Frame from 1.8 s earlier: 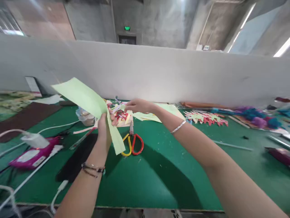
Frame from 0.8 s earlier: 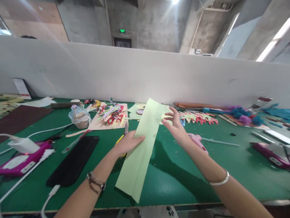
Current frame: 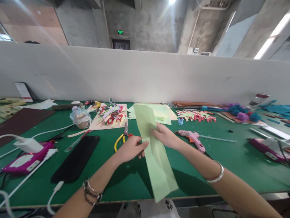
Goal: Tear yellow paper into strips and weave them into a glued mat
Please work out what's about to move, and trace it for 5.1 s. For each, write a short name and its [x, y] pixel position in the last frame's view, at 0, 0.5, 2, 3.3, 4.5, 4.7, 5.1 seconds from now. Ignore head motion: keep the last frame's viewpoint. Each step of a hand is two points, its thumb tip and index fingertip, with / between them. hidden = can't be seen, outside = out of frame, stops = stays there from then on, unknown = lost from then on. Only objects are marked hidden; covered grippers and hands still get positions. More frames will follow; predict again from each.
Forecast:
wide pale yellow-green paper strip: [154, 148] [147, 138] [137, 168] [151, 157] [156, 151] [151, 158] [150, 158]
left hand: [152, 142]/[148, 148] [146, 140]/[145, 147] [130, 162]/[121, 173] [123, 136]/[121, 129] [140, 105]/[137, 103] [142, 112]/[142, 114] [145, 117]/[145, 117]
right hand: [149, 130]/[143, 128] [152, 140]/[149, 144] [164, 152]/[161, 147] [163, 153]/[167, 161] [145, 114]/[142, 116] [144, 114]/[143, 118] [146, 114]/[148, 118]

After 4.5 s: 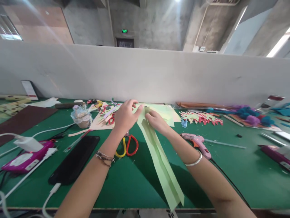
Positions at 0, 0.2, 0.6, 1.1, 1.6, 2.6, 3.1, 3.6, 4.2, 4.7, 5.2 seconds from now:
wide pale yellow-green paper strip: [158, 156] [152, 163] [151, 163] [150, 163] [148, 163] [153, 154] [150, 151] [148, 143] [148, 129] [144, 120] [139, 102]
narrow pale yellow-green paper strip: hidden hidden hidden hidden hidden hidden hidden hidden [156, 128] [154, 126] [157, 109]
left hand: [142, 106]/[139, 104] [144, 113]/[144, 115] [146, 118]/[147, 118] [149, 115]/[148, 115] [150, 112]/[149, 117] [147, 110]/[146, 116] [146, 111]/[135, 116] [140, 107]/[136, 115] [142, 107]/[136, 116] [143, 106]/[135, 115] [141, 105]/[134, 115]
right hand: [146, 115]/[144, 117] [146, 115]/[144, 119] [147, 115]/[149, 119] [148, 112]/[149, 120] [149, 112]/[151, 121] [156, 108]/[159, 117] [153, 112]/[156, 120] [151, 110]/[153, 118] [157, 109]/[160, 116] [152, 113]/[156, 119] [160, 105]/[161, 113]

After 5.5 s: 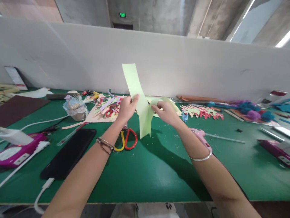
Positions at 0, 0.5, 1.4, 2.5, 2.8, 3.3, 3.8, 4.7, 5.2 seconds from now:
wide pale yellow-green paper strip: [139, 99] [138, 94] [138, 82] [148, 112] [149, 112] [149, 110] [130, 96] [104, 118] [91, 127]
narrow pale yellow-green paper strip: [154, 104] [159, 102] [161, 100] [157, 114] [157, 114] [158, 112] [168, 108] [141, 138] [148, 140]
left hand: [140, 95]/[136, 106] [142, 99]/[135, 108] [144, 100]/[141, 109] [147, 103]/[140, 111] [146, 102]/[139, 111] [146, 100]/[140, 109] [127, 86]/[127, 93] [90, 110]/[91, 110] [71, 120]/[72, 124]
right hand: [151, 106]/[154, 112] [160, 97]/[161, 106] [160, 97]/[163, 110] [154, 103]/[164, 112] [154, 102]/[165, 111] [155, 99]/[165, 109] [166, 96]/[169, 106] [154, 143]/[155, 150] [160, 141]/[162, 145]

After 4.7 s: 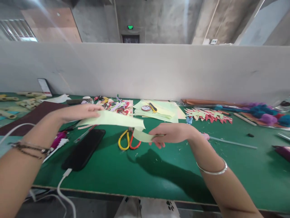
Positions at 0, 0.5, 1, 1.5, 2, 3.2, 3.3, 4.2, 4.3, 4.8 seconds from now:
wide pale yellow-green paper strip: [113, 119] [102, 127] stops
narrow pale yellow-green paper strip: [144, 136] [150, 138] [144, 158] [151, 169] [152, 167] [154, 167] [155, 169] [156, 170] [156, 170] [152, 171]
left hand: [103, 112]/[103, 112] [87, 121]/[86, 124] [145, 163]/[146, 153] [141, 171]/[144, 173] [149, 172]/[148, 166] [148, 169]/[149, 164] [148, 170]/[149, 165] [144, 167]/[145, 172] [147, 169]/[147, 173] [140, 171]/[139, 176]
right hand: [155, 141]/[156, 148] [161, 140]/[163, 143] [155, 151]/[157, 159] [175, 171]/[171, 172] [156, 174]/[155, 172] [164, 170]/[154, 160] [164, 170]/[155, 161] [164, 170]/[164, 174] [162, 171]/[160, 174] [156, 171]/[156, 176]

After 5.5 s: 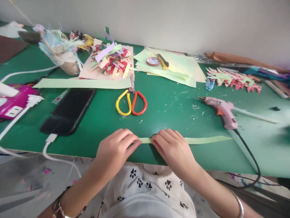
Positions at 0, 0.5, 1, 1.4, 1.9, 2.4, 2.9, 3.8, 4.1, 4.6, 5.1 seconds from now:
narrow pale yellow-green paper strip: [152, 140] [149, 140] [148, 140] [174, 138] [164, 139] [165, 140] [165, 139] [161, 142] [161, 142] [157, 141] [155, 141]
left hand: [138, 140]/[136, 144] [136, 138]/[132, 142] [130, 137]/[131, 137] [142, 153]/[147, 144] [150, 164]/[148, 143] [150, 165]/[153, 142] [156, 169]/[154, 141] [153, 140]/[146, 144] [153, 139]/[145, 144] [168, 152]/[172, 142] [180, 172]/[176, 143]
right hand: [154, 140]/[156, 146] [150, 137]/[157, 143] [150, 136]/[157, 141] [149, 136]/[156, 141] [164, 138]/[168, 142] [175, 138]/[181, 143] [174, 136]/[179, 142] [175, 138]/[177, 142] [179, 138]/[183, 142] [179, 136]/[182, 142] [188, 138]/[190, 143]

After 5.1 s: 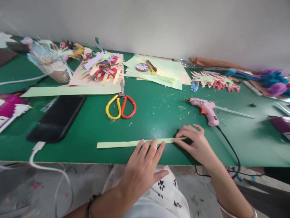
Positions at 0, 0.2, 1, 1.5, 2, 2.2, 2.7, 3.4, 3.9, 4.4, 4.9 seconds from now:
narrow pale yellow-green paper strip: [145, 142] [145, 143] [148, 143] [149, 142] [151, 143] [150, 143] [148, 143] [156, 142] [154, 143] [157, 150] [147, 146]
left hand: [169, 171]/[164, 143] [169, 171]/[164, 143] [157, 170]/[154, 143] [136, 170]/[136, 143] [136, 172]/[135, 145] [135, 173]/[136, 145] [109, 173]/[109, 148] [152, 144]/[149, 147] [159, 148]/[153, 141] [156, 151]/[147, 161] [138, 147]/[127, 160]
right hand: [174, 138]/[177, 142] [177, 137]/[182, 141] [184, 138]/[189, 142] [192, 138]/[191, 138] [140, 179]/[139, 148] [156, 170]/[157, 143] [184, 157]/[184, 138] [170, 146]/[165, 139] [166, 142]/[164, 143] [174, 144]/[172, 152] [171, 146]/[163, 137]

